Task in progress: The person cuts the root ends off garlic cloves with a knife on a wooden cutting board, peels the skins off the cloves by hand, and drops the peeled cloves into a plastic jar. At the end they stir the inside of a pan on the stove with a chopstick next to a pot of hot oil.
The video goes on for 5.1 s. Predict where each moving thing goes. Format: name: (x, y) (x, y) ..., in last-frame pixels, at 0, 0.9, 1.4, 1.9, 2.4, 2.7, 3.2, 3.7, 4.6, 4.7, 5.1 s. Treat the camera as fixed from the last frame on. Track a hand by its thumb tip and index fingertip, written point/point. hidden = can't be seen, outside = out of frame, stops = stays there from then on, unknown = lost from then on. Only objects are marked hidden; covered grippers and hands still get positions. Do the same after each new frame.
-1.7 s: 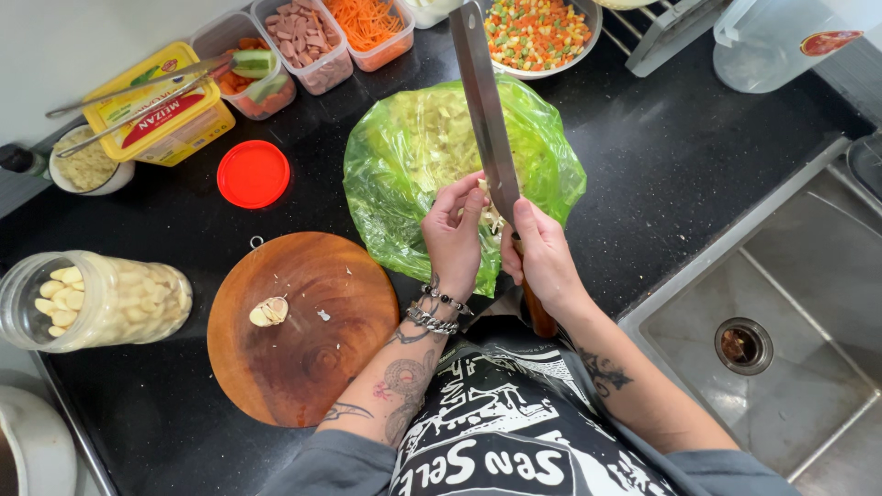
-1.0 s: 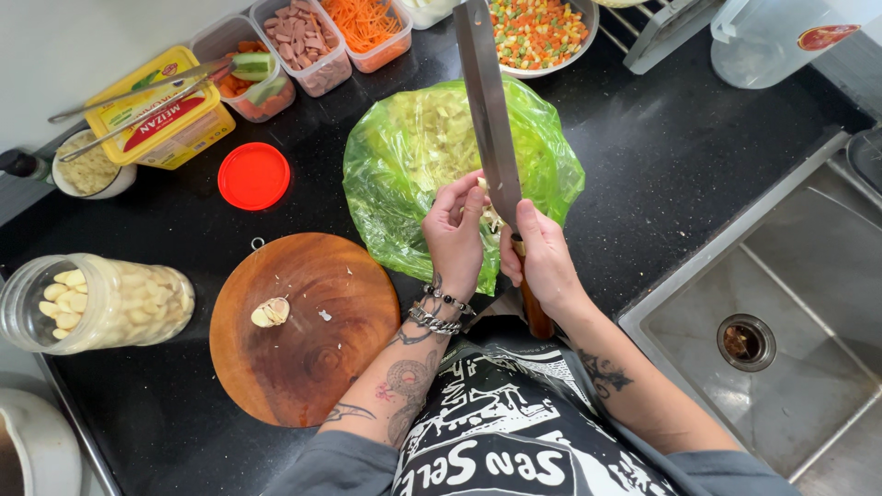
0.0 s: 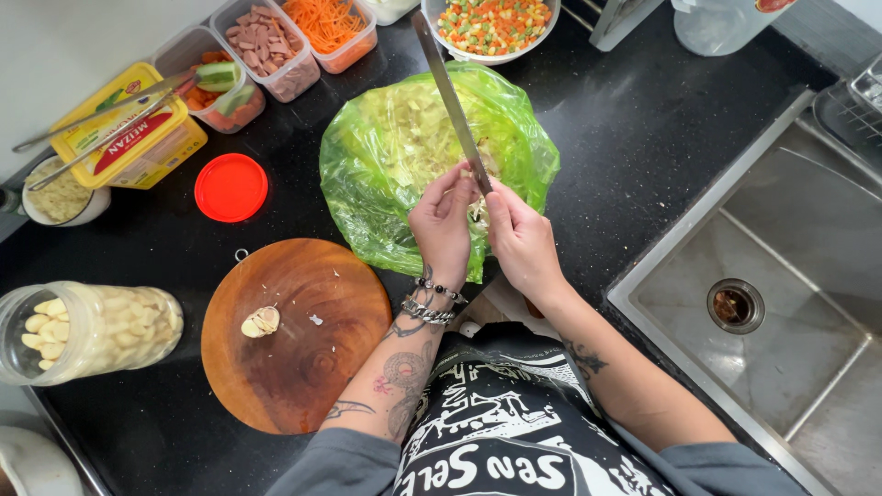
knife with wooden handle: (475, 163) (483, 163) (490, 144) (483, 145) (487, 142) (480, 142) (485, 144) (497, 140) (511, 117) stops
garlic clove: (467, 174) (449, 170) (462, 171) (473, 170) (475, 167) (475, 168) (476, 166) (477, 171) (477, 189) (478, 188) (484, 193)
left hand: (467, 182)/(465, 163) (459, 176)/(449, 155) (463, 177)/(460, 165) (475, 179)/(469, 169) (475, 175)/(469, 165) (477, 178)/(469, 167) (479, 178)/(472, 166) (478, 177)/(476, 166) (475, 195)/(477, 185) stops
right hand: (489, 195)/(479, 171) (494, 186)/(478, 191) (518, 174)/(490, 171) (507, 179)/(481, 166) (513, 175)/(484, 164) (501, 178)/(480, 163) (504, 181)/(481, 166) (507, 176)/(488, 167) (488, 190)/(489, 151) (490, 190)/(489, 148) (495, 195)/(488, 150)

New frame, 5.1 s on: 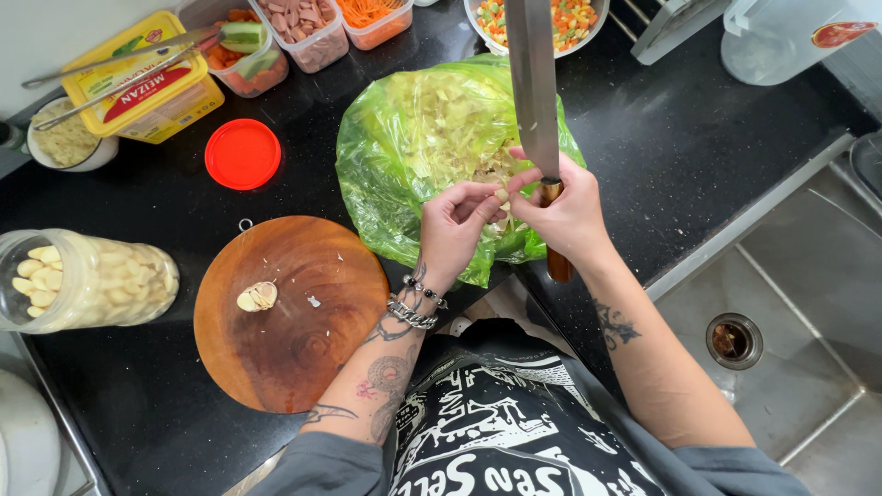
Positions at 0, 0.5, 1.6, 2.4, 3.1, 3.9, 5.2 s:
knife with wooden handle: (537, 118) (544, 121) (547, 124) (517, 150) (479, 171) (532, 141) (485, 166)
garlic clove: (502, 196) (504, 195) (501, 186) (483, 184) (487, 190) (493, 178) (489, 186)
left hand: (497, 198)/(498, 187) (499, 198)/(502, 189) (495, 195)/(502, 179) (479, 187)/(482, 175) (481, 192)/(482, 181) (484, 181)/(485, 169) (475, 181)/(481, 179)
right hand: (513, 199)/(513, 152) (514, 198)/(515, 152) (509, 190)/(513, 154) (536, 186)/(520, 174) (500, 219)/(498, 190) (533, 179)/(532, 156) (511, 205)/(497, 181)

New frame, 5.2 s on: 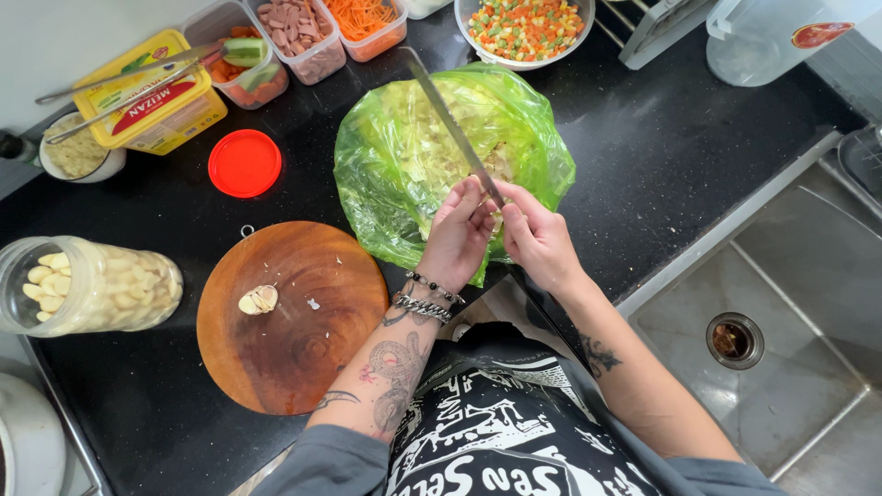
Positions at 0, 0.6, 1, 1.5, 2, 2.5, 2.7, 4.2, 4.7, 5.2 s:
knife with wooden handle: (478, 168) (491, 166) (494, 167) (501, 150) (490, 159) (496, 151) (504, 151) (510, 165) (522, 167) (514, 163)
garlic clove: (484, 189) (481, 181) (483, 177) (486, 178) (484, 180) (490, 183) (491, 186) (468, 199) (396, 228) (331, 291)
left hand: (469, 185)/(476, 183) (474, 184)/(478, 182) (481, 181)/(481, 178) (480, 181)/(484, 179) (478, 182)/(480, 181) (485, 186)/(493, 185) (482, 188)/(494, 187) (457, 195)/(461, 168) (385, 228)/(381, 187) (317, 294)/(311, 235)
right hand: (504, 206)/(490, 183) (517, 202)/(500, 178) (513, 197)/(495, 179) (522, 183)/(499, 170) (512, 192)/(488, 176) (516, 181)/(496, 171) (523, 179)/(503, 173) (530, 181)/(520, 192) (523, 192)/(524, 176) (525, 187)/(526, 181)

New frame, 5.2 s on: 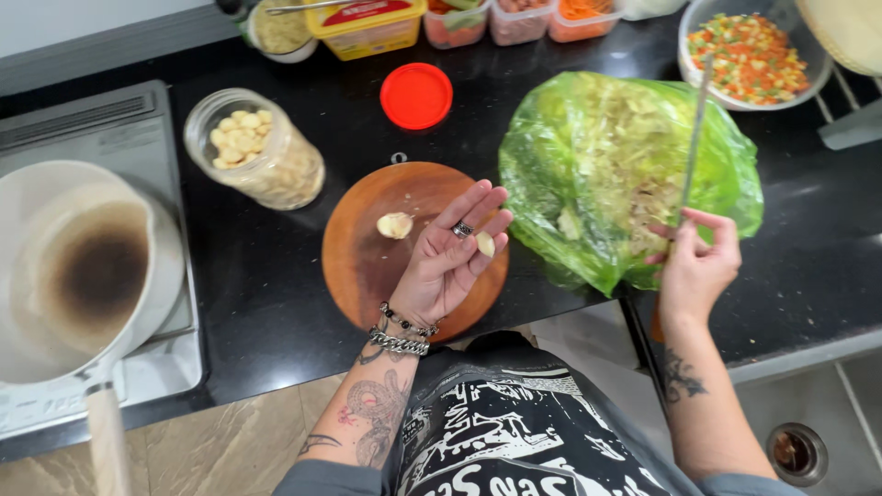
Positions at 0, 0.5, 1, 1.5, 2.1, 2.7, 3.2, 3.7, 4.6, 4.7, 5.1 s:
knife with wooden handle: (685, 193) (681, 189) (487, 238) (459, 241) (426, 247) stops
garlic clove: (485, 244) (402, 252) (392, 249) (407, 266) (407, 267) (390, 271) (400, 262) (410, 250) (430, 230) (431, 231) (423, 227)
left hand: (475, 241)/(485, 185) (391, 250)/(398, 214) (376, 246)/(386, 237) (393, 256)/(412, 249) (394, 258)/(410, 245) (382, 260)/(394, 250) (394, 269)/(398, 244) (403, 256)/(403, 231) (430, 235)/(426, 212) (430, 237)/(428, 214) (421, 232)/(419, 210)
right hand: (683, 220)/(685, 214) (688, 203)/(690, 211) (501, 242)/(509, 245) (454, 276)/(464, 263) (404, 283)/(422, 265) (392, 274)/(420, 274) (403, 268)/(428, 269) (409, 268)/(445, 254) (438, 238)/(461, 232) (441, 241)/(462, 237) (433, 232)/(458, 223)

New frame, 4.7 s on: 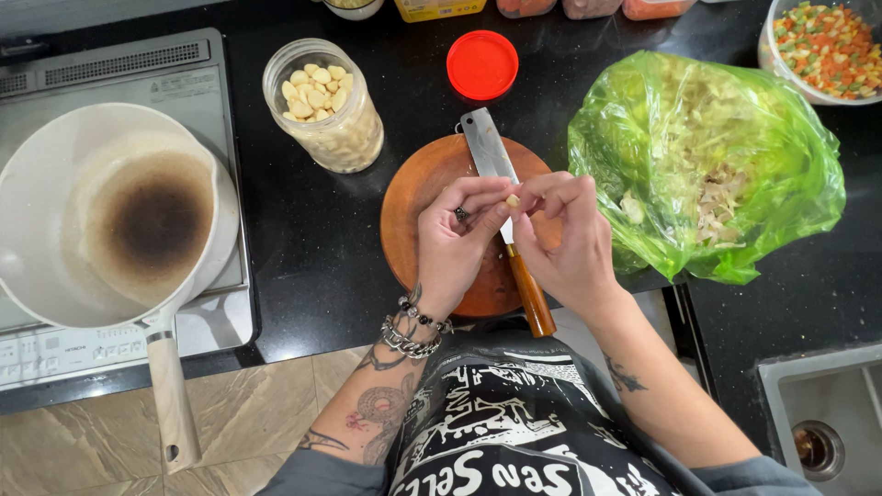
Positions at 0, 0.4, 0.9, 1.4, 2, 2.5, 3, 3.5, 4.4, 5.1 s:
garlic clove: (513, 201) (505, 197) (494, 199) (485, 205) (483, 214) (479, 222) (463, 209) (434, 198) hidden hidden
partial garlic bulb: (457, 193) (457, 193) (457, 193) (457, 193) (457, 193) (457, 193) (457, 193) (457, 193) (457, 193) (472, 205)
left hand: (508, 208)/(506, 184) (500, 202)/(498, 179) (487, 203)/(488, 182) (479, 208)/(484, 190) (476, 217)/(479, 197) (472, 222)/(477, 202) (461, 214)/(462, 191) (430, 207)/(433, 189) (396, 149)/(383, 134) (479, 220)/(463, 199)
right hand: (522, 213)/(554, 208) (516, 203)/(551, 194) (504, 199)/(551, 179) (497, 209)/(543, 187) (491, 213)/(540, 189) (488, 216)/(535, 195) (481, 217)/(509, 191) (585, 186)/(583, 185) (711, 196)/(727, 197) (484, 221)/(482, 182)

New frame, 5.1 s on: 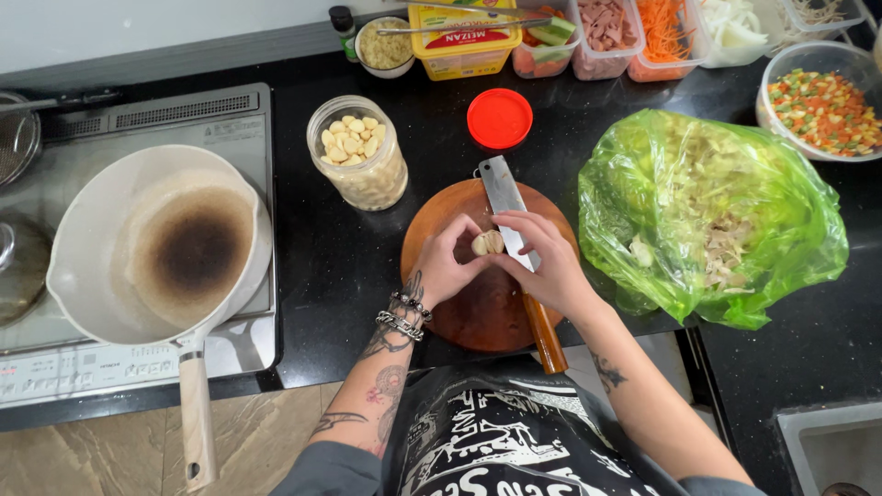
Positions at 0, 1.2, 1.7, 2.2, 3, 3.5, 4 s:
partial garlic bulb: (488, 244) (481, 257) (479, 255) (483, 247) (482, 265) stops
garlic clove: hidden (475, 249) (470, 249) (471, 241) (460, 246) (461, 242) (445, 237)
left hand: (494, 258)/(479, 237) (480, 260)/(477, 248) (470, 261)/(472, 238) (474, 252)/(476, 235) (465, 250)/(472, 250) (460, 246)/(458, 238) (439, 241)/(442, 238)
right hand: (499, 258)/(497, 222) (481, 273)/(478, 242) (478, 269)/(472, 237) (481, 262)/(477, 229) (476, 282)/(472, 250) (476, 271)/(477, 245) (468, 272)/(469, 249)

